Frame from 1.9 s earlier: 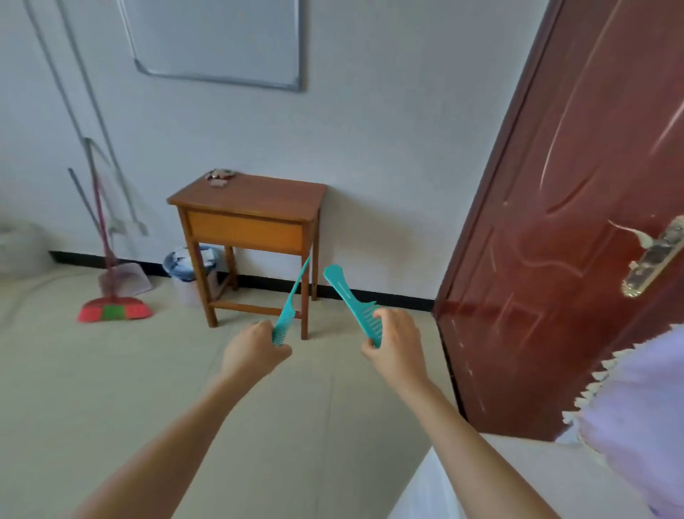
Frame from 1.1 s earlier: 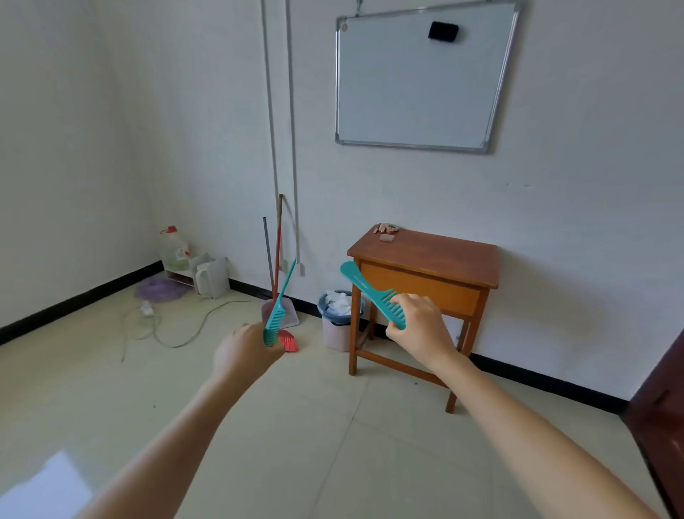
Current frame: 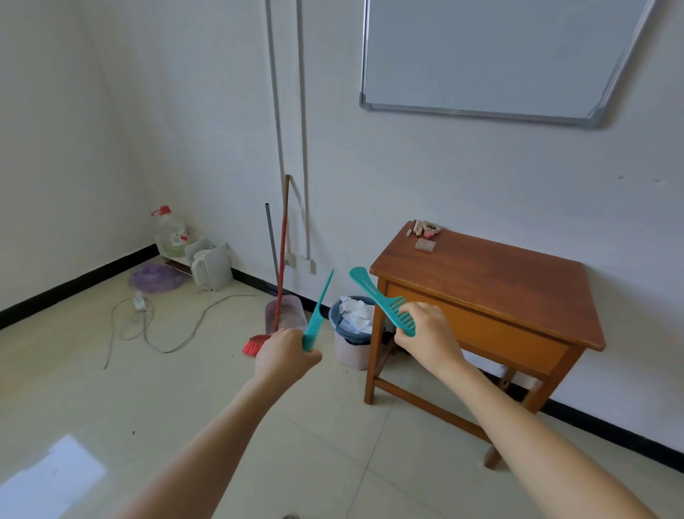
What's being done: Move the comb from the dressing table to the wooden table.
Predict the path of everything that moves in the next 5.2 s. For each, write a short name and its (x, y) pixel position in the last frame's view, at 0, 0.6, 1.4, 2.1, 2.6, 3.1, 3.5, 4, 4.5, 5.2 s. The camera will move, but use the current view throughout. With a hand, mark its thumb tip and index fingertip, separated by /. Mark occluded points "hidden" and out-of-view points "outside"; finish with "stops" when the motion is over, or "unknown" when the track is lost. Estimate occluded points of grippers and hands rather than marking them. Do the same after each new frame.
teal tail comb: (317, 314) (387, 266) (435, 268) (435, 259) (441, 263) stops
teal wide-tooth comb: (385, 303) (428, 267) (475, 261) (473, 274) (460, 268) (452, 264) (451, 265) (455, 271) stops
left hand: (312, 350)/(306, 351) (377, 268)/(371, 268) (443, 262)/(436, 259) (446, 255)/(445, 248) (424, 261)/(423, 253) (411, 253)/(406, 257) (412, 250)/(408, 247) (409, 261)/(403, 261) (411, 253)/(409, 247) (440, 351)/(459, 348)
right hand: (393, 325)/(398, 304) (422, 262)/(428, 251) (482, 247)/(487, 241) (482, 256)/(485, 251) (460, 250)/(466, 248) (443, 248)/(449, 248) (441, 250)/(448, 250) (440, 269)/(450, 265) (440, 264)/(451, 269) (437, 362)/(449, 405)

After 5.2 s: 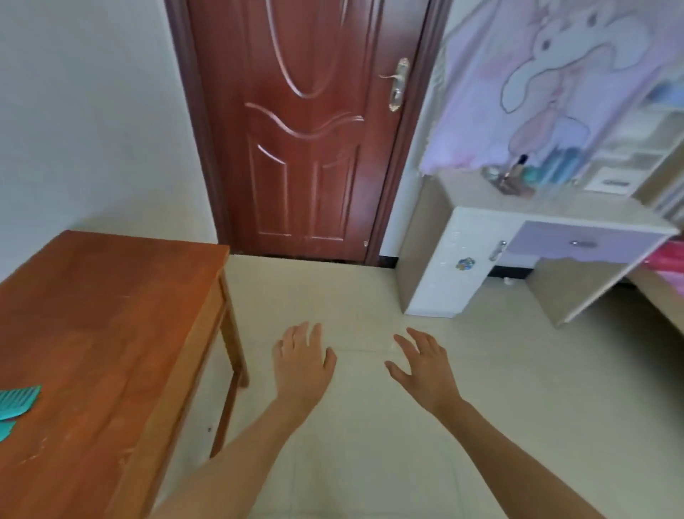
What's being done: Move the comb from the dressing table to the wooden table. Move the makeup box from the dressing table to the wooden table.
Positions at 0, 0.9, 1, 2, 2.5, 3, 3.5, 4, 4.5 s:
pinkish-brown makeup box: (522, 188) (522, 188) (522, 188) (522, 188) (522, 188) (522, 188) (522, 188) (525, 188) (537, 182)
left hand: (327, 365)/(315, 345) (600, 292)/(569, 283) (600, 271)/(569, 264) (590, 209)/(580, 199) (564, 215)/(548, 214) (517, 191)/(507, 188) (511, 207)/(502, 204) (509, 200)/(501, 198) (516, 191)/(500, 182)
right hand: (388, 349)/(396, 345) (659, 334)/(673, 326) (658, 315)/(676, 302) (647, 216)/(650, 211) (604, 211)/(600, 206) (552, 184)/(551, 181) (524, 186)/(528, 184) (524, 191)/(526, 182) (537, 186)/(536, 173)

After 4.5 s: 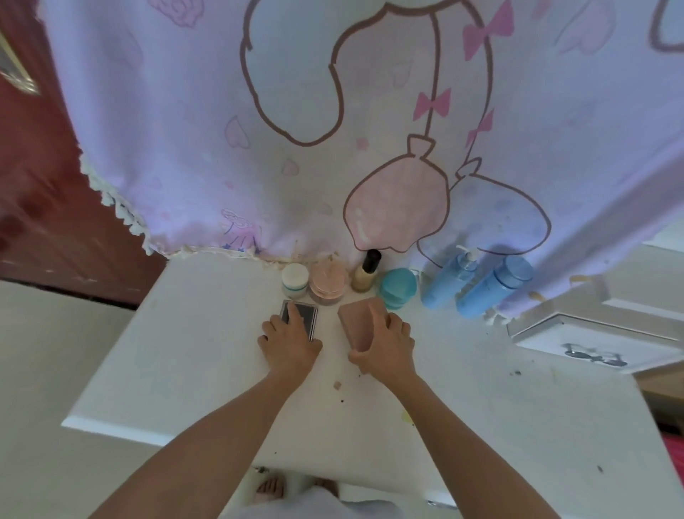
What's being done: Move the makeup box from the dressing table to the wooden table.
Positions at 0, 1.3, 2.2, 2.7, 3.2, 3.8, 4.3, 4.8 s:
black makeup box with clear lid: (299, 325) outside hidden hidden hidden hidden hidden hidden
pinkish-brown makeup box: (364, 326) outside hidden hidden hidden hidden hidden hidden
left hand: (315, 338)/(287, 303) outside unknown
right hand: (348, 349)/(373, 302) outside/(72, 516) unknown

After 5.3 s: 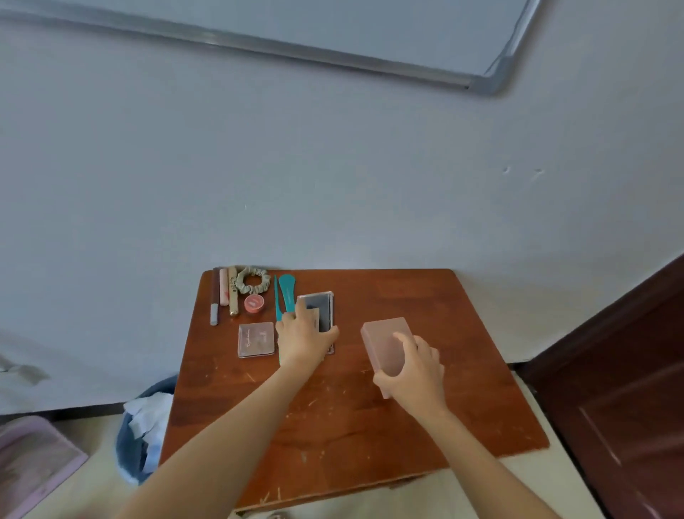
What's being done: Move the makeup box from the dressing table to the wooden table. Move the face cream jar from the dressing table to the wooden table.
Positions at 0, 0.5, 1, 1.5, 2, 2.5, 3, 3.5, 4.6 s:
black makeup box with clear lid: (316, 319) (320, 286) (310, 286) (310, 288) (310, 288) (310, 288) (310, 288) (310, 288) hidden
pinkish-brown makeup box: (389, 350) (402, 330) (386, 314) (341, 292) (337, 280) (341, 280) (342, 285) (342, 285) hidden
left hand: (334, 325)/(305, 300) (337, 289)/(306, 274) (329, 285)/(294, 271) (244, 339)/(214, 328) (245, 356)/(217, 340) (245, 357)/(218, 340) (243, 357)/(216, 343) (295, 336)/(293, 307) unknown
right hand: (374, 365)/(394, 327) (390, 344)/(403, 310) (375, 326)/(387, 296) (329, 308)/(343, 279) (324, 291)/(342, 272) (328, 287)/(343, 271) (341, 290)/(354, 275) (366, 355)/(390, 344) unknown

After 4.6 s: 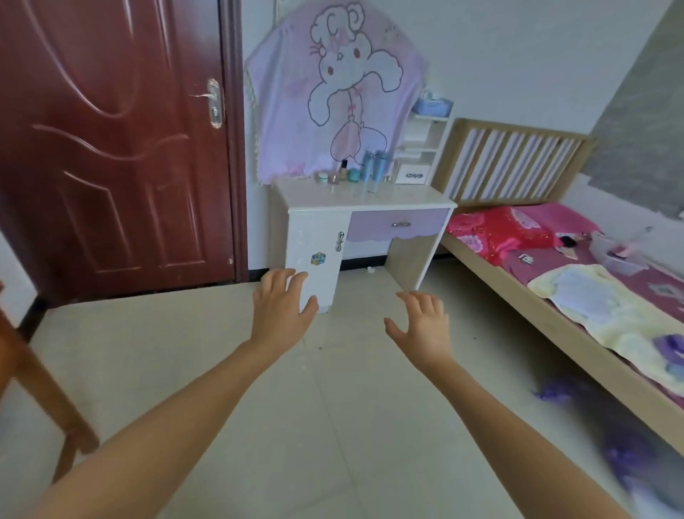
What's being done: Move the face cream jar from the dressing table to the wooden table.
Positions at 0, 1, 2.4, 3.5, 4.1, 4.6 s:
left hand: (314, 295)/(302, 285) (367, 199)/(361, 189) (340, 186)/(334, 184) (328, 176)/(320, 171) (328, 183)/(322, 178) (321, 178)/(312, 170)
right hand: (386, 320)/(398, 294) (420, 222)/(425, 205) (367, 184)/(364, 178) (337, 174)/(333, 170) (332, 185)/(328, 174) (329, 181)/(323, 174)

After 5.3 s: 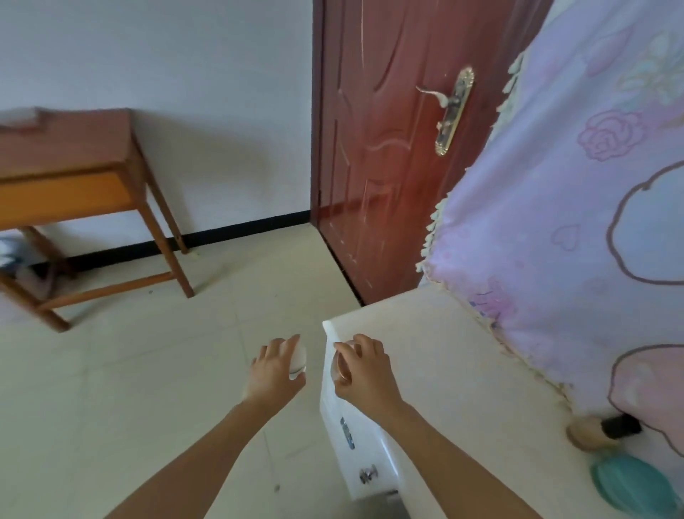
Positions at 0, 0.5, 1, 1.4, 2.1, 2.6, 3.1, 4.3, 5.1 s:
small white cream jar: (293, 360) outside outside outside outside outside outside outside outside
round pink cream jar: (347, 364) (70, 454) outside outside outside outside outside (21, 120) (11, 111)
left hand: (302, 369)/(294, 331) outside outside outside outside outside outside (10, 132)/(2, 120) outside
right hand: (343, 375)/(336, 344) (50, 482)/(51, 435) outside outside outside outside outside (14, 126)/(14, 114) (12, 121)/(25, 114)

